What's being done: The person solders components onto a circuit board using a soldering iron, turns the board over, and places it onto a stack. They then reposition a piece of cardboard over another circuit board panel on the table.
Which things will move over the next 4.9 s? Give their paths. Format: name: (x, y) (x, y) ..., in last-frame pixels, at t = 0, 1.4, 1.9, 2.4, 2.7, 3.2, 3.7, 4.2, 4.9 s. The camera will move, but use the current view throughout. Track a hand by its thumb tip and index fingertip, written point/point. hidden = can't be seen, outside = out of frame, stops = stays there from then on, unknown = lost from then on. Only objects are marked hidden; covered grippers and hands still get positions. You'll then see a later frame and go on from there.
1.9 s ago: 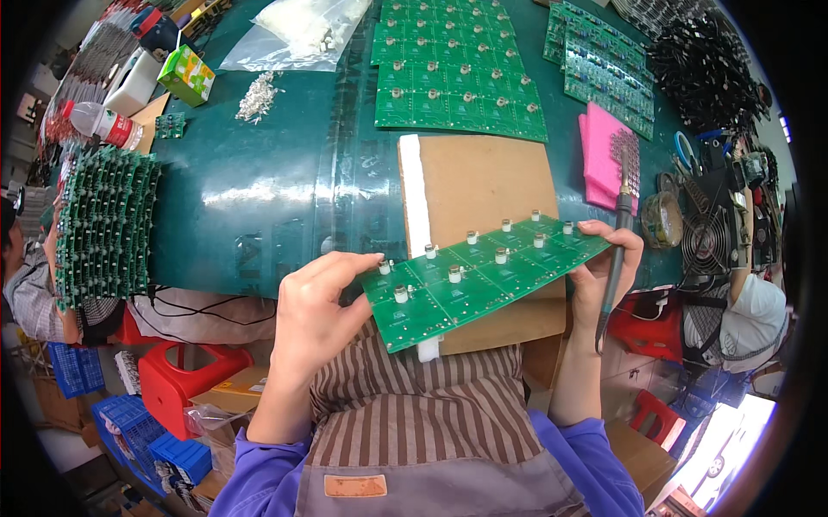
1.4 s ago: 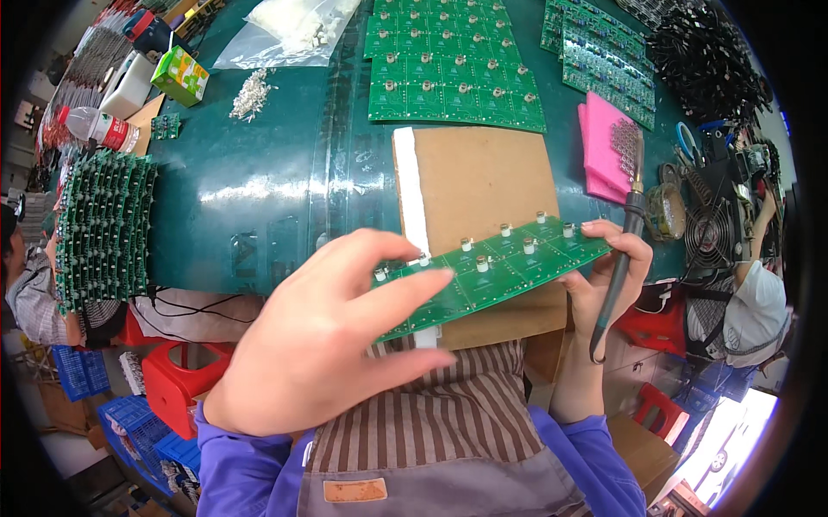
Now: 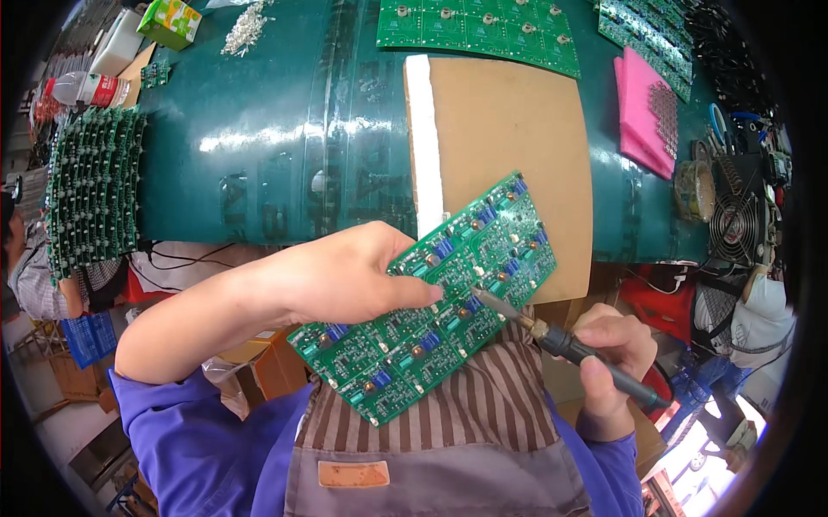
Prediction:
green circuit board panel: (430, 300) (428, 317) (428, 311) (425, 311) (405, 291) (168, 188) (162, 162) (163, 165) (163, 174)
soldering iron: (576, 352) (577, 348) (556, 367) (541, 375) (605, 334) (633, 250) (613, 256) (606, 258) (707, 244)
cardboard sheet with white foam edge: (502, 162) (502, 162) (502, 162) (502, 162) (502, 162) (502, 162) (502, 162) (506, 177) (571, 161)
left hand: (441, 300)/(445, 299) (447, 308)/(448, 311) (446, 302)/(446, 307) (444, 301)/(444, 305) (416, 276)/(421, 276) (160, 183)/(168, 182) (196, 194)/(142, 179) (188, 205)/(143, 195) (296, 307)/(315, 292)
right hand: (573, 363)/(579, 331) (584, 355)/(585, 333) (554, 377)/(564, 353) (543, 384)/(554, 361) (636, 361)/(630, 319) (654, 300)/(631, 240) (556, 309)/(605, 260) (580, 281)/(597, 259) (695, 223)/(672, 185)

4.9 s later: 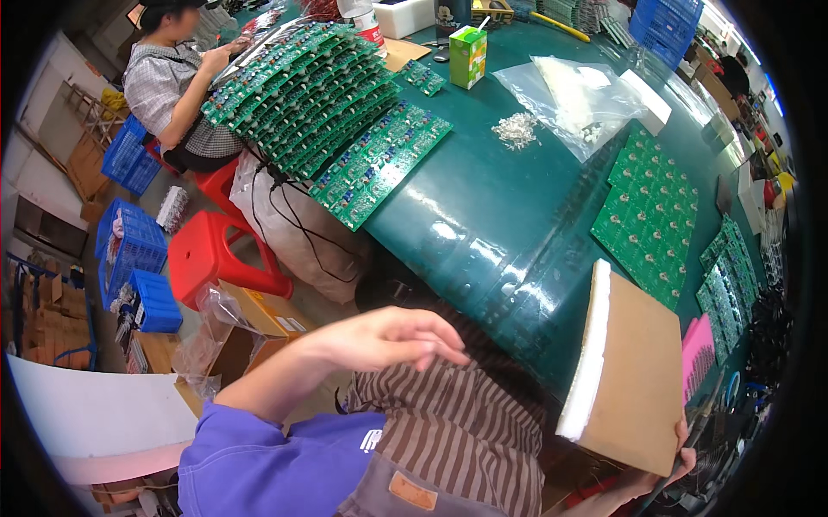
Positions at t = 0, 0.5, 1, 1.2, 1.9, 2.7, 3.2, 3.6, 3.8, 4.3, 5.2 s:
soldering iron: (678, 459) hidden hidden hidden hidden (672, 371) (694, 303) (693, 301) (696, 311) (667, 335) (621, 339)
cardboard sheet with white foam edge: (631, 368) (647, 368) (643, 369) (640, 372) (673, 387) (623, 265) (646, 218) (644, 222) (646, 225) (560, 320) (552, 401)
green circuit board panel: (639, 255) (639, 255) (639, 255) (639, 255) (639, 255) (639, 255) (639, 255) (630, 274) (628, 282) (585, 286) (549, 333)
left hand: (436, 350)/(453, 350) (473, 386)/(476, 391) (411, 353)/(411, 347) (400, 358)/(402, 351) (597, 295)/(594, 211) (541, 245)/(550, 233) (601, 209)/(594, 180) (598, 213)/(585, 178) (599, 220)/(588, 190) (493, 256)/(492, 222) (476, 377)/(449, 385)
right hand: (678, 442)/(677, 413) (684, 447)/(700, 438) (678, 442)/(693, 432) (678, 445)/(687, 429) unknown

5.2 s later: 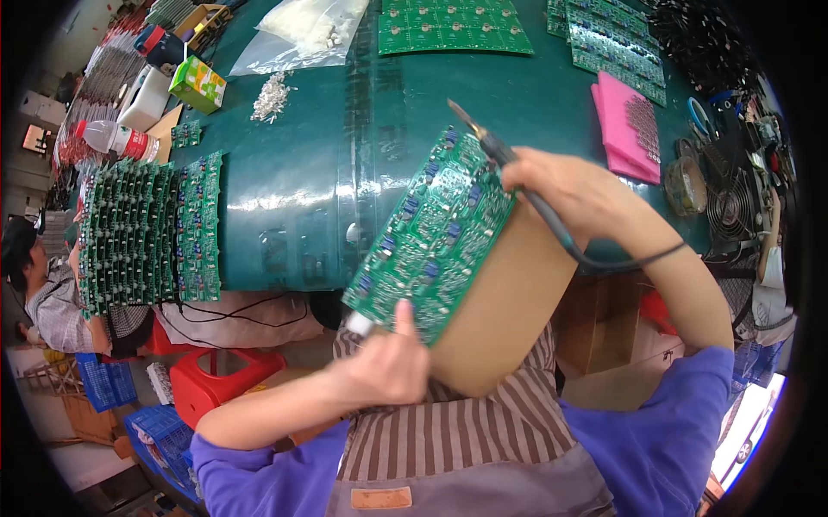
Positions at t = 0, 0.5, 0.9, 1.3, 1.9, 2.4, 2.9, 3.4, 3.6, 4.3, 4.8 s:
soldering iron: (517, 174) (498, 137) (557, 178) (581, 202) (593, 201) (578, 211) (574, 211) (575, 202) (582, 204) (580, 257) (575, 255)
cardboard sheet with white foam edge: (498, 291) (536, 240) (533, 226) stops
green circuit board panel: (430, 237) (470, 218) (480, 202) stops
left hand: (404, 330)/(387, 356) (486, 331)/(477, 343) (484, 268)/(496, 267) (508, 249)/(517, 232) (488, 154)/(492, 143) (488, 153)/(495, 143) (491, 147)/(497, 138) (490, 155)/(493, 146) (488, 154)/(494, 147) (489, 196)/(493, 184) (491, 194)/(499, 183)
right hand: (534, 207)/(514, 184) (517, 163)/(496, 150) (523, 234)/(556, 211) (535, 253)/(581, 222) (610, 245)/(588, 188) (567, 209)/(578, 188) (560, 214)/(572, 189) (561, 204)/(571, 178) (565, 208)/(575, 182) (566, 260)/(584, 237) (562, 255)/(579, 235)

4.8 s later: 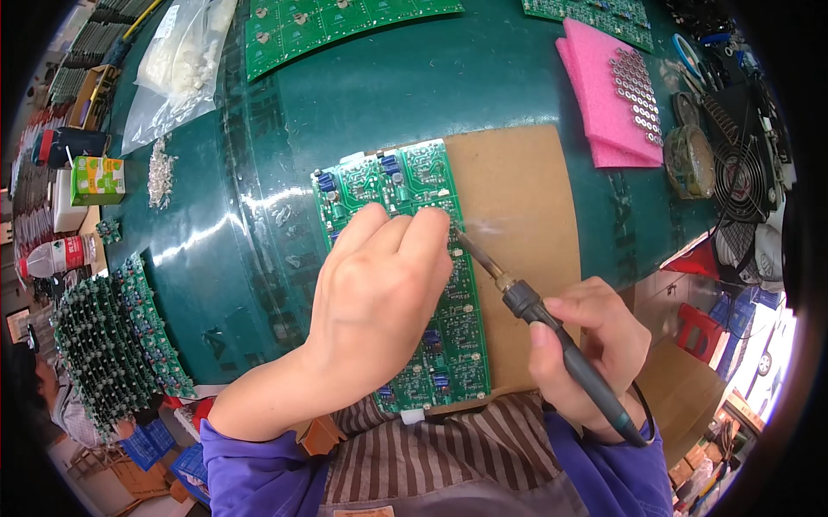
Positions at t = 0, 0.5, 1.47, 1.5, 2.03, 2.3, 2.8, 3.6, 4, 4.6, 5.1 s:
soldering iron: (549, 330) (564, 325) (564, 365) (563, 366) (549, 375) (544, 371) (562, 380) (540, 413) (538, 413) (668, 313) (621, 340)
left hand: (431, 247)/(438, 236) (434, 246)/(435, 238) (436, 302)/(440, 293) (435, 300)/(440, 292) (436, 292)/(448, 283) (438, 300)/(451, 287) (441, 302)/(451, 290) (451, 344)/(455, 341) (447, 344)/(458, 333) (447, 346)/(459, 340) (449, 372)/(462, 363)
right hand: (533, 325)/(554, 305) (554, 320)/(577, 297) (554, 360)/(575, 345) (551, 359)/(571, 343) (537, 367)/(557, 355) (532, 368)/(553, 355) (549, 379)/(568, 364) (531, 409)/(550, 402) (527, 410)/(546, 401) (676, 306)/(683, 294) (621, 344)/(638, 327)

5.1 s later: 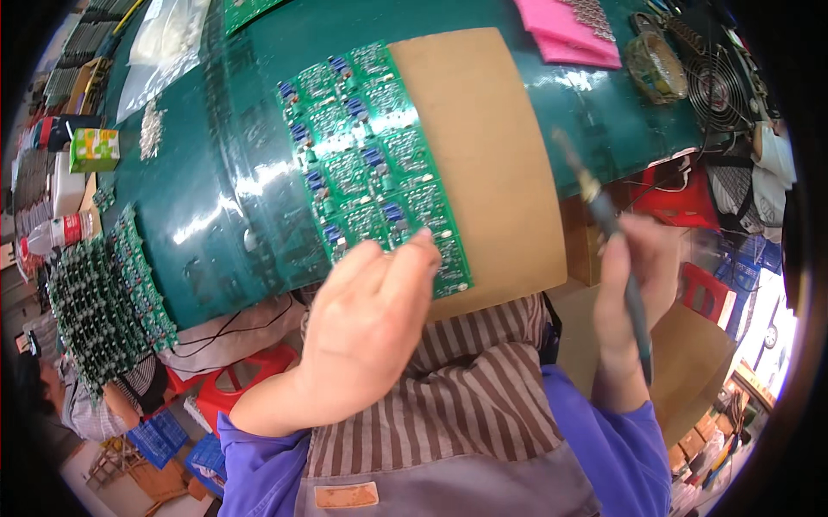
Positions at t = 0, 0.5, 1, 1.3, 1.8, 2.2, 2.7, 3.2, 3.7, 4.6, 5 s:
soldering iron: (612, 235) (543, 345) (538, 353) (540, 350) (569, 346) (693, 141) (458, 146) (429, 125) (430, 131) (425, 130) (448, 157)
left hand: (419, 273)/(429, 256) (431, 276)/(436, 265) (435, 273)/(439, 261) (433, 280)/(441, 267) (436, 283)/(447, 268) (432, 272)/(437, 266) (289, 89)/(280, 82) (316, 108)/(309, 98) (320, 110)/(314, 92) (320, 116)/(318, 103) (304, 139)/(304, 120)
right hand: (613, 239)/(629, 219) (538, 342)/(554, 326) (531, 350)/(545, 336) (532, 346)/(546, 332) (567, 337)/(584, 323) (697, 130)/(700, 130) (447, 136)/(457, 110) (418, 121)/(430, 98) (425, 136)/(429, 108) (421, 135)/(423, 106) (450, 163)/(452, 130)

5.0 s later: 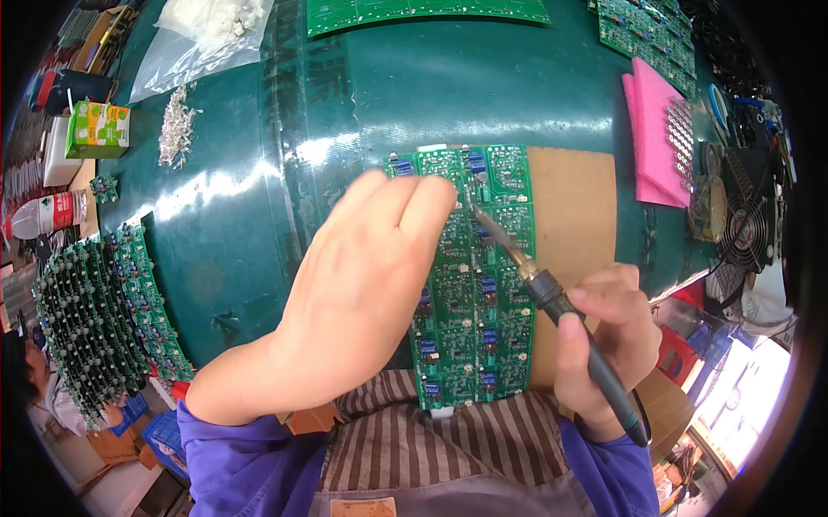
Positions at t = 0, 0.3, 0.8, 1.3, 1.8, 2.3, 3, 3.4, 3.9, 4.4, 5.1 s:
soldering iron: (563, 317) (553, 338) (546, 342) (543, 348) (544, 348) (552, 351) (557, 372) (551, 347) (572, 350) (710, 284) (543, 390)
left hand: (412, 235)/(424, 220) (424, 252)/(430, 239) (431, 256)/(437, 241) (428, 259)/(437, 248) (435, 259)/(442, 246) (416, 277)/(424, 268) (435, 296)/(439, 290) (437, 257)/(442, 247) (436, 264)/(446, 255) (416, 293)/(426, 287) (436, 312)/(441, 311)
right hand: (558, 316)/(577, 299) (546, 338)/(565, 323) (538, 339)/(557, 327) (534, 346)/(554, 333) (537, 347)/(557, 332) (547, 352)/(565, 337) (546, 371)/(568, 364) (544, 344)/(561, 332) (566, 350)/(588, 336) (714, 282)/(718, 280) (542, 385)/(556, 377)

